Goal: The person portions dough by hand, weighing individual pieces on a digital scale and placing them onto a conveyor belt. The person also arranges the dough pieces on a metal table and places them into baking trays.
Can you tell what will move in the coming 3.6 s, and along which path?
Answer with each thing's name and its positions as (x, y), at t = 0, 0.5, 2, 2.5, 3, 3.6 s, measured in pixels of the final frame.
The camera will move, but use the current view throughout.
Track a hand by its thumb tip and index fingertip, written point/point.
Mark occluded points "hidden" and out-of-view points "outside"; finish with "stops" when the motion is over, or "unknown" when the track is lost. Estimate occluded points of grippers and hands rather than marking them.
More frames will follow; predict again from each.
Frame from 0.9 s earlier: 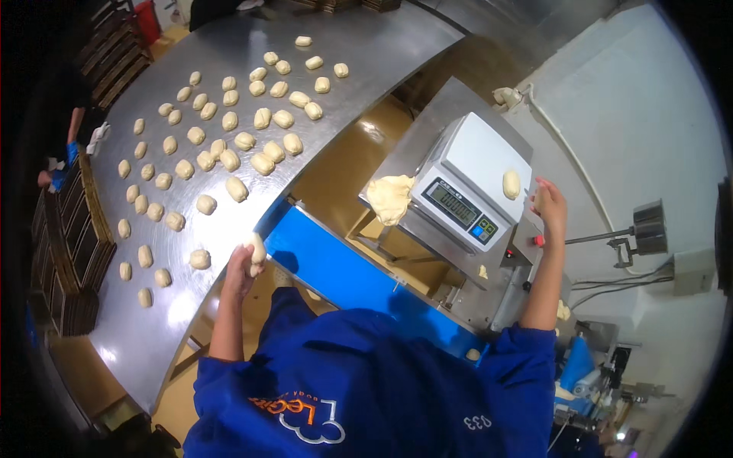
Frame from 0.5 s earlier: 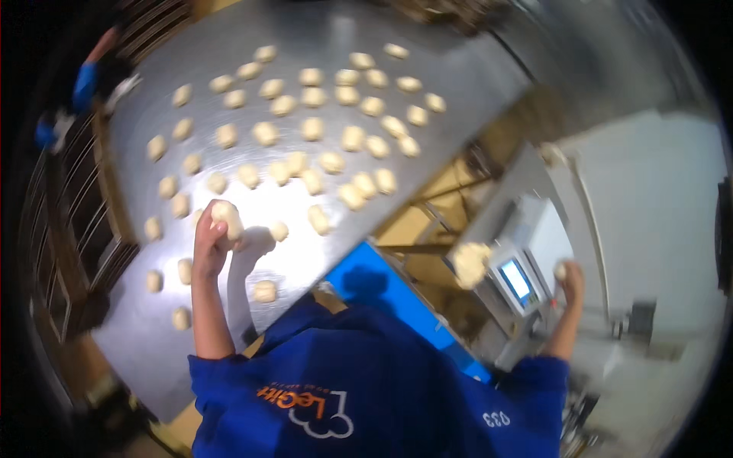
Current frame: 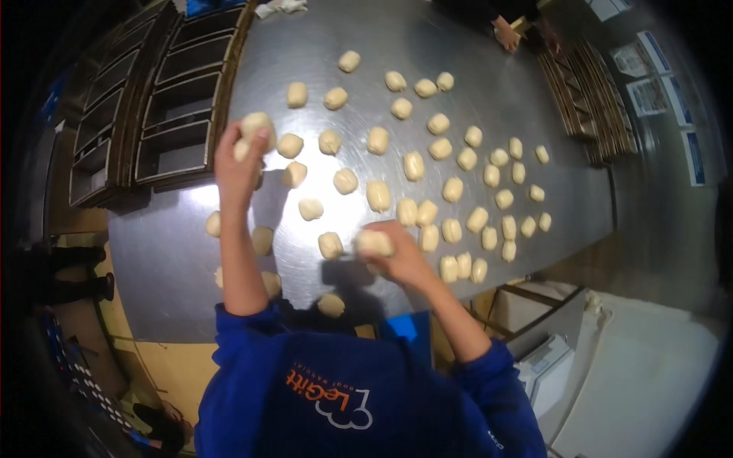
pair of oval dough pieces: (253, 132) (322, 35) hidden hidden hidden hidden
oval dough piece: (373, 243) (378, 139) hidden hidden hidden hidden
oval dough piece: hidden hidden (423, 443) (511, 422) (554, 389) (554, 389)
oval dough piece: hidden hidden (407, 442) (422, 447) (411, 440) outside
oval dough piece: hidden hidden hidden (425, 455) (425, 455) (432, 436)
left hand: (265, 128)/(258, 124) (337, 45)/(320, 29) (420, 436)/(428, 437) (505, 430)/(523, 435) (429, 450)/(437, 449) (433, 435)/(437, 433)
right hand: (374, 252)/(375, 230) (374, 162)/(388, 127) (408, 446)/(413, 442) (412, 448)/(419, 448) (413, 444)/(414, 437) outside/(392, 457)

